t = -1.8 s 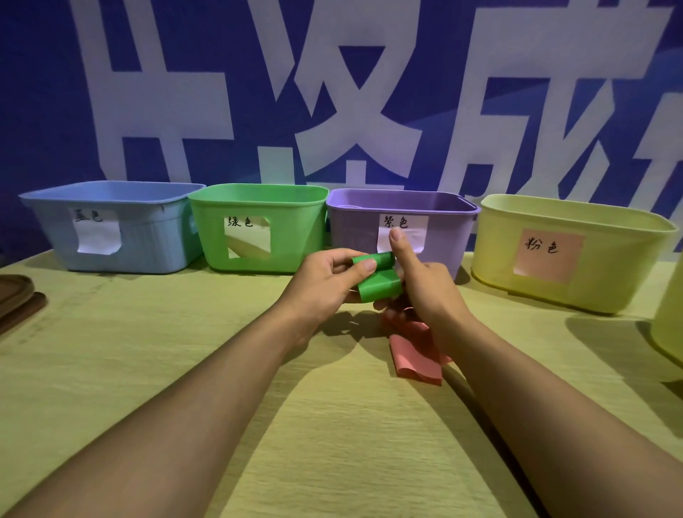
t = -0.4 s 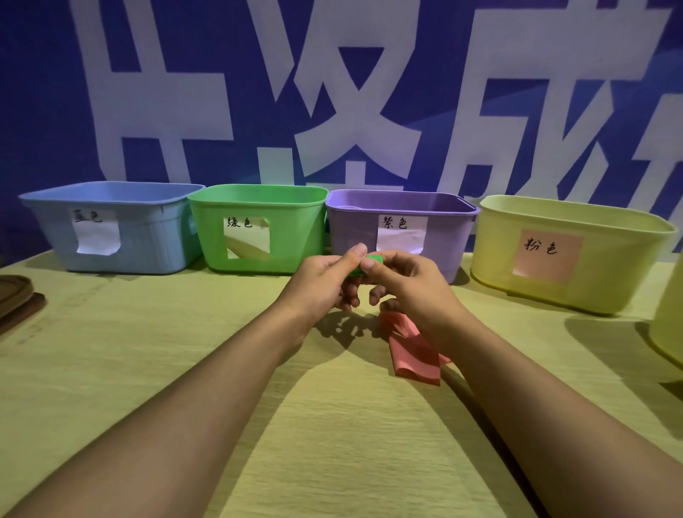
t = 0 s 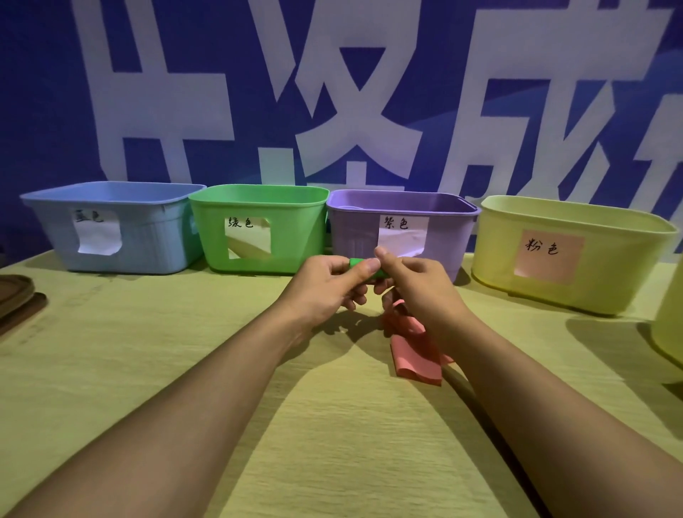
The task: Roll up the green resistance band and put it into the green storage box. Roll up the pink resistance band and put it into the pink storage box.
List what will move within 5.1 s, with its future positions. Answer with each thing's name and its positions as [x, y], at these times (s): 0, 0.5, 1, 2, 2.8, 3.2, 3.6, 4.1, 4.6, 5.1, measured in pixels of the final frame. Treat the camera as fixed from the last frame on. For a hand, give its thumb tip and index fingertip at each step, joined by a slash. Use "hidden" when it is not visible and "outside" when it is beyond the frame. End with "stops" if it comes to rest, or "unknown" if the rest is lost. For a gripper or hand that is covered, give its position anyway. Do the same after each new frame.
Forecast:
green resistance band: [363, 266] [365, 249] [363, 243] [307, 186] hidden hidden hidden hidden hidden hidden
pink resistance band: [413, 351] [413, 351] [413, 351] [413, 351] [413, 351] [413, 351] [427, 346] [445, 343] [417, 303] [445, 248]
left hand: [375, 261]/[372, 282] [377, 246]/[368, 253] [361, 248]/[362, 244] [313, 186]/[300, 188] [372, 257]/[367, 262] [403, 301]/[387, 299] [448, 343]/[393, 339] [450, 367]/[411, 359] [408, 237]/[416, 253] [446, 281]/[429, 251]
right hand: [379, 246]/[370, 276] [380, 239]/[367, 268] [386, 239]/[361, 263] [360, 262]/[366, 269] [405, 254]/[401, 269] [401, 257]/[402, 269] [421, 305]/[421, 315] [424, 316]/[423, 323] [407, 263]/[399, 258] [458, 209]/[442, 200]

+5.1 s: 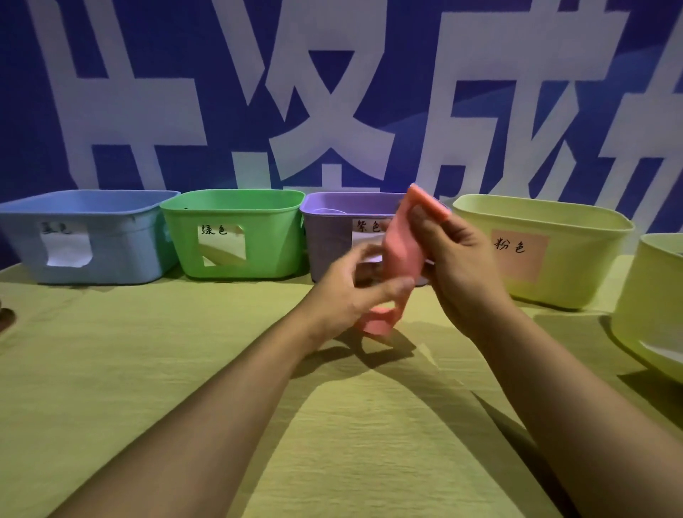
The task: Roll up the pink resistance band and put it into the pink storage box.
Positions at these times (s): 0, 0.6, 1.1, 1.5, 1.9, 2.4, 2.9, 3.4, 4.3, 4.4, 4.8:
pink resistance band: [402, 256] [438, 259] [399, 273] [375, 259] [367, 262] [326, 285] [390, 204] [398, 141] [352, 91] [337, 123] [357, 289]
left hand: [411, 285]/[397, 255] [346, 278]/[346, 284] [317, 258]/[307, 244] [301, 252]/[289, 243] [274, 241]/[266, 237] [322, 213]/[315, 201] [378, 138]/[384, 120] outside outside outside [339, 103]/[331, 117]
right hand: [420, 216]/[406, 206] [516, 222]/[507, 219] [475, 233]/[476, 230] [454, 251]/[455, 255] [449, 261]/[451, 261] [389, 264]/[391, 250] [387, 164]/[380, 163] [363, 83]/[359, 116] [374, 256]/[357, 276] [371, 306]/[354, 327] [368, 399]/[400, 371]

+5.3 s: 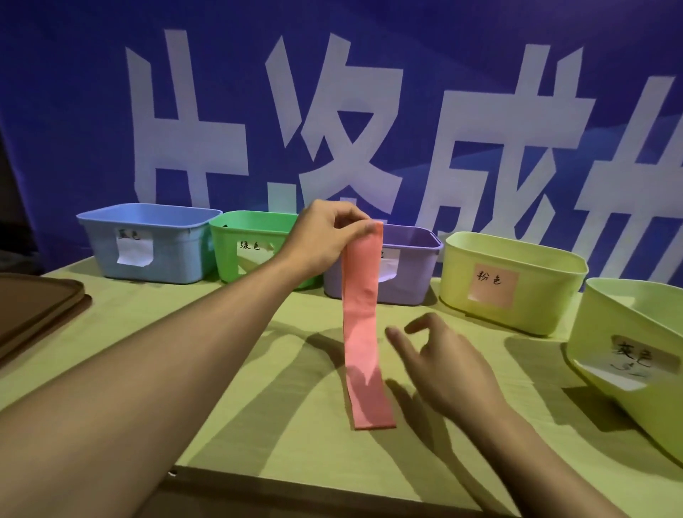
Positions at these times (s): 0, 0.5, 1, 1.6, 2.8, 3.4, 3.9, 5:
pink resistance band: [361, 326] [361, 344] [361, 350] stops
left hand: [373, 224]/[373, 225] [361, 268]/[363, 259] [361, 275]/[354, 263] [362, 283]/[361, 272] [354, 279]/[361, 272] [345, 275]/[360, 270] [357, 279]/[359, 269] [359, 295]/[363, 273]
right hand: [386, 325]/[407, 329] [374, 262]/[375, 253] [365, 274]/[363, 263] [373, 277]/[368, 274] [377, 275]/[373, 265] [381, 271]/[368, 270] [370, 283]/[369, 269] [370, 282]/[368, 283]

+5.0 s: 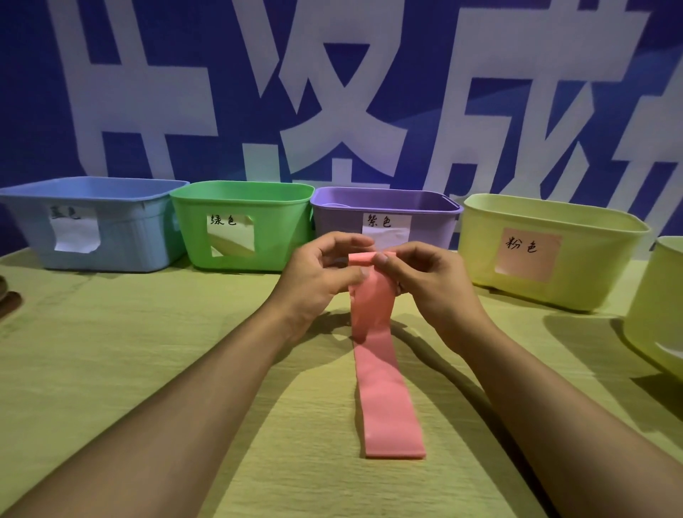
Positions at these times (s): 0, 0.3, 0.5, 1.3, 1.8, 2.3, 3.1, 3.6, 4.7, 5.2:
pink resistance band: [376, 350] [375, 350] [376, 349] [376, 352] [370, 354] [376, 349] [375, 349] [373, 348] [371, 339] [375, 331]
left hand: [366, 274]/[369, 246] [375, 274]/[373, 259] [373, 274]/[375, 260] [364, 252]/[372, 265] [368, 258]/[372, 259] [372, 277]/[374, 261] [364, 265]/[366, 258] [372, 272]/[370, 260] [370, 266]/[371, 270] [373, 277]/[371, 264]
right hand: [381, 257]/[377, 258] [384, 256]/[378, 250] [382, 258]/[379, 248] [374, 270]/[374, 255] [380, 250]/[377, 277] [386, 252]/[383, 261] [374, 271]/[374, 256] [380, 256]/[373, 275] [383, 246]/[370, 271] [379, 253]/[376, 280]

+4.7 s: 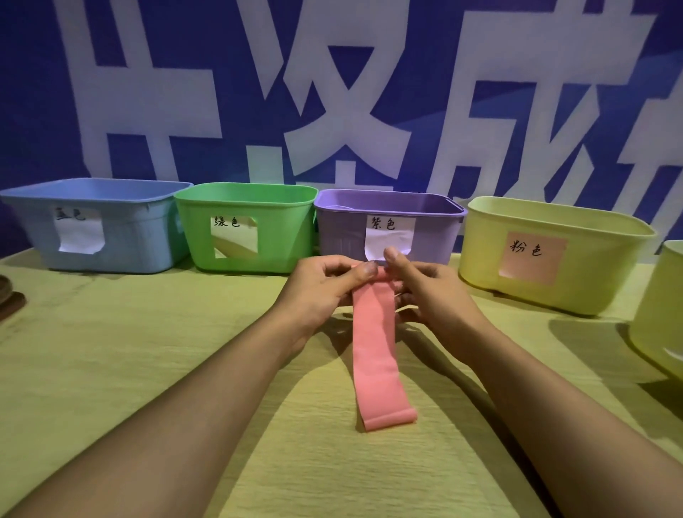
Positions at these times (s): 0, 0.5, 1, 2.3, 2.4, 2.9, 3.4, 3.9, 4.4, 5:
pink resistance band: [375, 342] [379, 334] [377, 322] [379, 317] [380, 315] [377, 314] [378, 310] [384, 306] [380, 298] [377, 293]
left hand: [374, 269]/[375, 273] [377, 280]/[375, 267] [369, 261]/[373, 265] [374, 288]/[373, 272] [371, 274]/[372, 271] [373, 267]/[377, 280] [374, 278]/[374, 272] [380, 290]/[377, 274] [372, 255]/[383, 274] [375, 265]/[375, 273]
right hand: [388, 249]/[374, 274] [384, 256]/[380, 283] [382, 273]/[377, 277] [382, 269]/[379, 283] [383, 270]/[378, 280] [383, 272]/[377, 275] [384, 255]/[375, 287] [380, 268]/[377, 285] [383, 272]/[377, 264] [393, 246]/[376, 275]

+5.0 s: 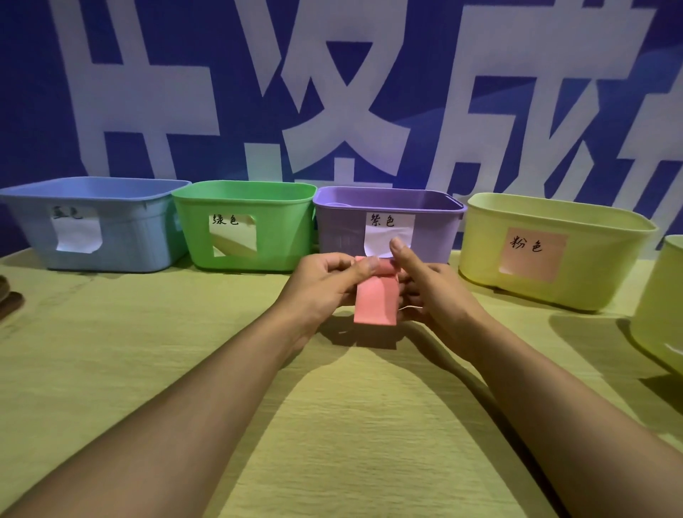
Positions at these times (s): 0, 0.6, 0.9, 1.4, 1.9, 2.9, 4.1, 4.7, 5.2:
pink resistance band: [377, 290] [382, 290] [373, 285] [371, 281] [375, 274] [369, 274] [379, 253] [418, 248] [498, 191]
left hand: [375, 261]/[375, 270] [377, 278]/[373, 265] [373, 252]/[379, 272] [369, 256]/[379, 272] [381, 281]/[381, 280] [375, 283]/[369, 266] [371, 248]/[389, 258] [370, 245]/[375, 256] [450, 204]/[454, 200]
right hand: [392, 243]/[376, 272] [387, 259]/[379, 274] [383, 264]/[377, 266] [384, 258]/[375, 262] [390, 247]/[382, 284] [382, 276]/[376, 274] [391, 255]/[379, 238] [419, 237]/[409, 238] [502, 166]/[488, 179]

